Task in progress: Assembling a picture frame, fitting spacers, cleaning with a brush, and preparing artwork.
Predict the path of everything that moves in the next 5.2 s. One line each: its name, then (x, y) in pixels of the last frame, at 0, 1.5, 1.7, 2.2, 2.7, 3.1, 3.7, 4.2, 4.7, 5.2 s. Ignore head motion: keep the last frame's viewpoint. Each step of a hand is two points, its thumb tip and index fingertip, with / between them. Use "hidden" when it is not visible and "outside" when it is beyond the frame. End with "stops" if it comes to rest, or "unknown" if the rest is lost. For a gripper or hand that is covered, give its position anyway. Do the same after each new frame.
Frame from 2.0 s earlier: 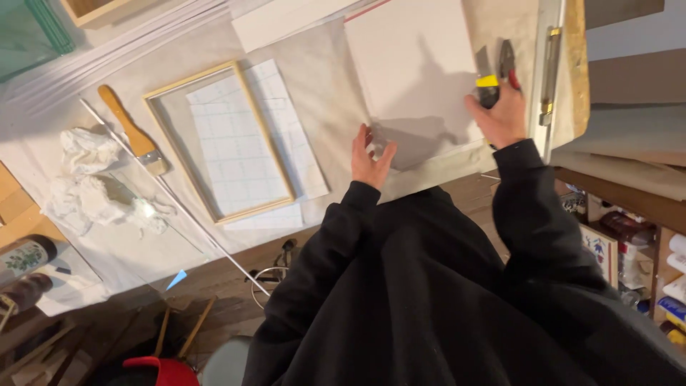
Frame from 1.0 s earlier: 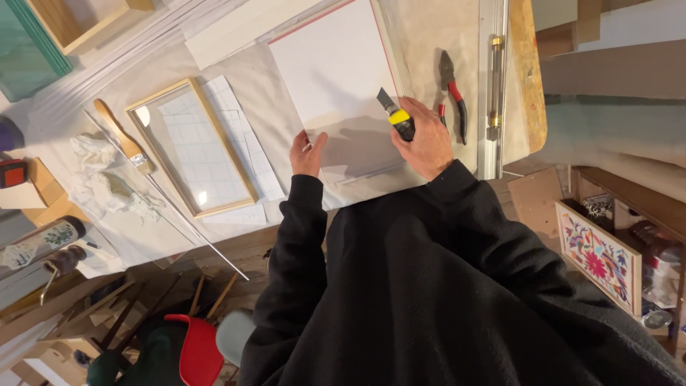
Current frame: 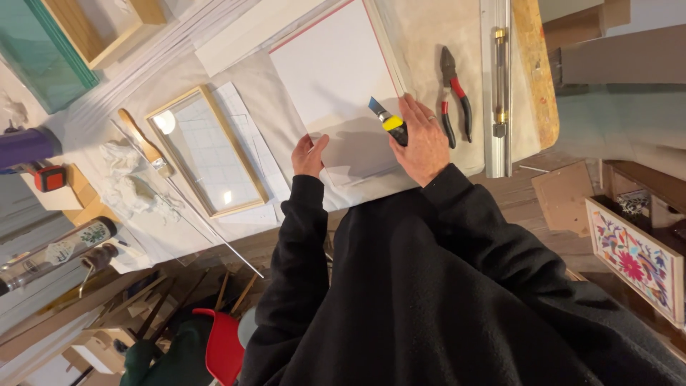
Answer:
white board with red edge: (340, 93) (295, 56) outside outside hidden hidden hidden hidden hidden hidden
purple heart-hands artwork with white back: hidden (318, 89) (318, 89) (318, 89) (318, 89) (318, 89) (316, 104) (306, 106) (343, 122) (347, 170)
yellow and black utility knife: (393, 125) (365, 88) outside outside (392, 58) (390, 98) (400, 99) (409, 117) (422, 151) (398, 146)
left hand: (325, 139)/(318, 133) (294, 103)/(274, 95) outside outside (272, 15)/outside (321, 141)/(298, 126) (326, 128)/(305, 118) (325, 142)/(298, 119) (350, 186)/(335, 171) (359, 232)/(356, 231)
right hand: (392, 136)/(402, 97) (353, 93)/(361, 47) outside unknown

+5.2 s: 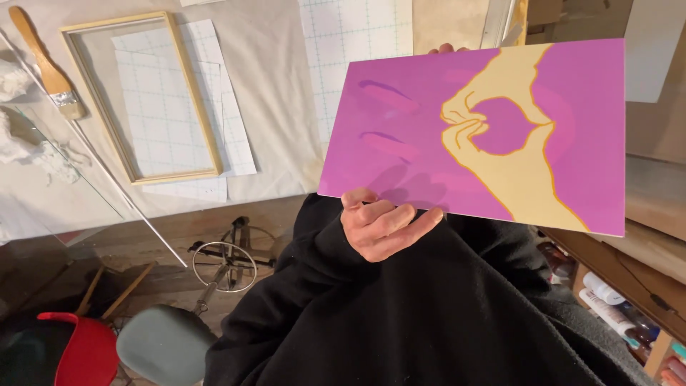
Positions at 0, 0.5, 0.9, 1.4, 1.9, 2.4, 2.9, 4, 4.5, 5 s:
purple heart-hands artwork with white back: (472, 134) (388, 59) (333, 59) (332, 66) (327, 100) (325, 131) (320, 89) (208, 177) (152, 198) (58, 207)
yellow and black utility knife: (441, 136) (420, 126) (425, 137) (447, 144) (458, 122) (456, 108) (449, 130) (360, 116) (321, 119) (278, 157)
left hand: (416, 218)/(440, 213) (299, 138)/(294, 128) (263, 122)/(243, 102) (266, 122)/(247, 100) (250, 141)/(237, 116) (279, 170)/(258, 140) (271, 165)/(244, 137) (238, 130)/(266, 99) (186, 134)/(212, 94) (106, 160)/(133, 137)
right hand: (458, 106)/(463, 79) (403, 106)/(404, 87) (398, 128)/(401, 99) (407, 134)/(417, 116) (424, 116)/(421, 88) (431, 108)/(426, 81) (420, 116)/(426, 101) (353, 122)/(362, 89) (320, 118)/(329, 95) (220, 200)/(215, 163)

